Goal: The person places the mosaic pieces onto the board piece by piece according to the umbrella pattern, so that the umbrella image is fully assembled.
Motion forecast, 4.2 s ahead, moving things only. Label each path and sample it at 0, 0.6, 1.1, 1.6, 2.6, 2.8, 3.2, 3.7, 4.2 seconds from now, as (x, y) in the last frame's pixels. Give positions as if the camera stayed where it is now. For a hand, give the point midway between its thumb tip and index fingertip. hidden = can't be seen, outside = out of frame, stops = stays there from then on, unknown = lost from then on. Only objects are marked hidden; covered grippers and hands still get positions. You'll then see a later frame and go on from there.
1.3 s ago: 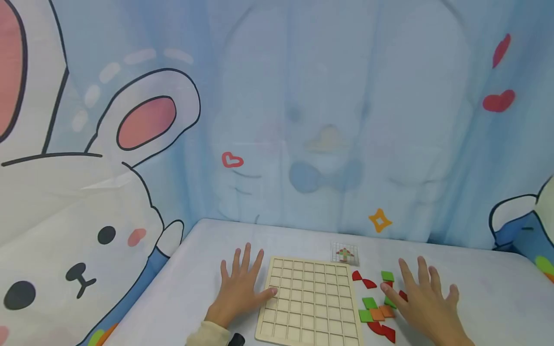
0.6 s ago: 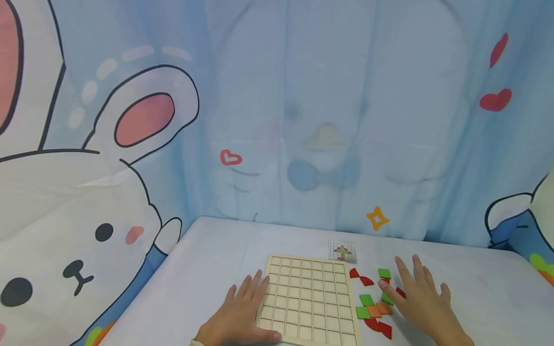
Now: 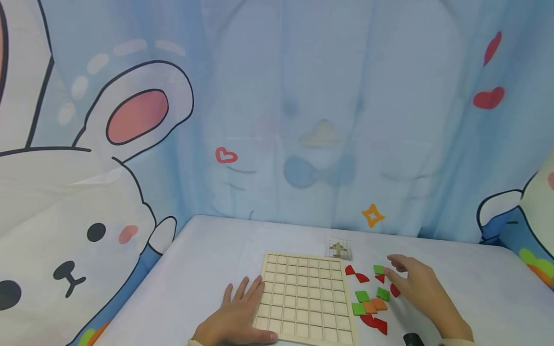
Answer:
red triangle mosaic piece: (380, 279) (380, 279) (380, 277) (380, 278) (358, 259) (344, 256) (321, 253) (304, 256) (304, 265)
right hand: (397, 263) (393, 270) (393, 277) (393, 275) (371, 252) (358, 250) (336, 248) (319, 250) (318, 259)

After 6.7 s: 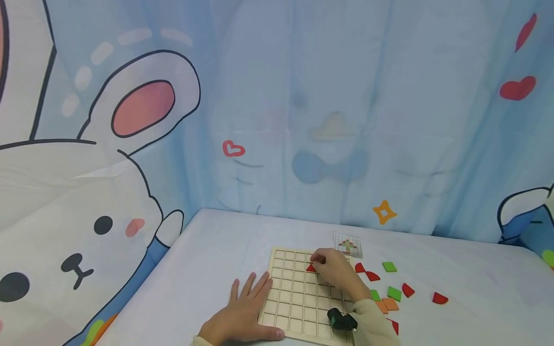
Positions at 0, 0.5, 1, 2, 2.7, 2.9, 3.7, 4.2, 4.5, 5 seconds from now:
red quarter-circle mosaic piece: (359, 268) (359, 268) (359, 268) (359, 267) (360, 266) (357, 261) (325, 255) (308, 262) (302, 269) (298, 274)
right hand: (325, 261) (338, 253) (372, 253) (371, 263) (372, 256) (368, 252) (339, 248) (323, 255) (317, 261) (313, 267)

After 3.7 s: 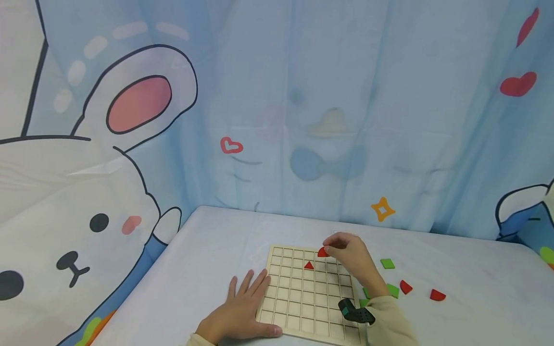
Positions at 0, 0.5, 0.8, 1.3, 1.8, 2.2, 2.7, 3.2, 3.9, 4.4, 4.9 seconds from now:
red quarter-circle mosaic piece: (323, 253) (306, 260) (300, 266) (296, 271) stops
right hand: (338, 245) (321, 253) (315, 259) (311, 264) (312, 265) (313, 267) (311, 268) (313, 263) (361, 246) (402, 251) (399, 259)

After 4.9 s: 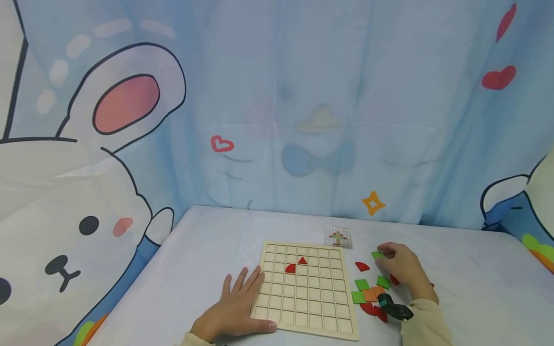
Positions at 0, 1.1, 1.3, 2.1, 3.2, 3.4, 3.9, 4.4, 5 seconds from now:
green square mosaic piece: (378, 256) (379, 251) (366, 249) (323, 254) (305, 265) (304, 266) stops
right hand: (390, 252) (388, 246) (377, 243) (337, 249) (319, 259) (319, 260) stops

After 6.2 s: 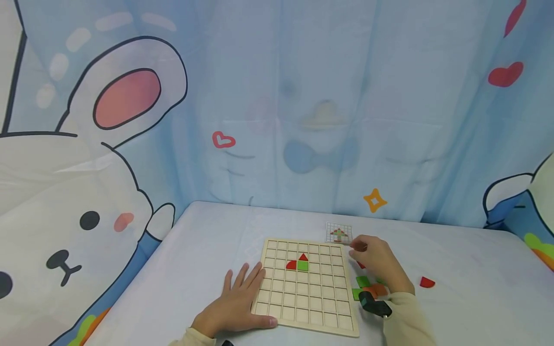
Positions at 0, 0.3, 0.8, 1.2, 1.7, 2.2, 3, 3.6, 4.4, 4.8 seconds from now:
red quarter-circle mosaic piece: (361, 264) (361, 264) (361, 261) (361, 259) (357, 251) (344, 254) (326, 258) (317, 264) stops
right hand: (363, 247) (374, 254) (374, 260) (374, 257) (368, 250) (356, 250) (336, 255) (329, 260) stops

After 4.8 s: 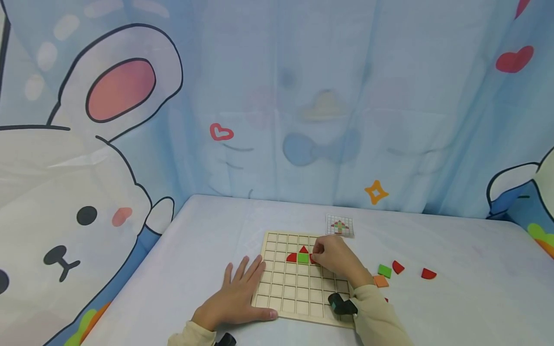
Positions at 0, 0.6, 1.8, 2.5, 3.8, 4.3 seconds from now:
right hand: (327, 254) (327, 255) (334, 247) (353, 244) unknown

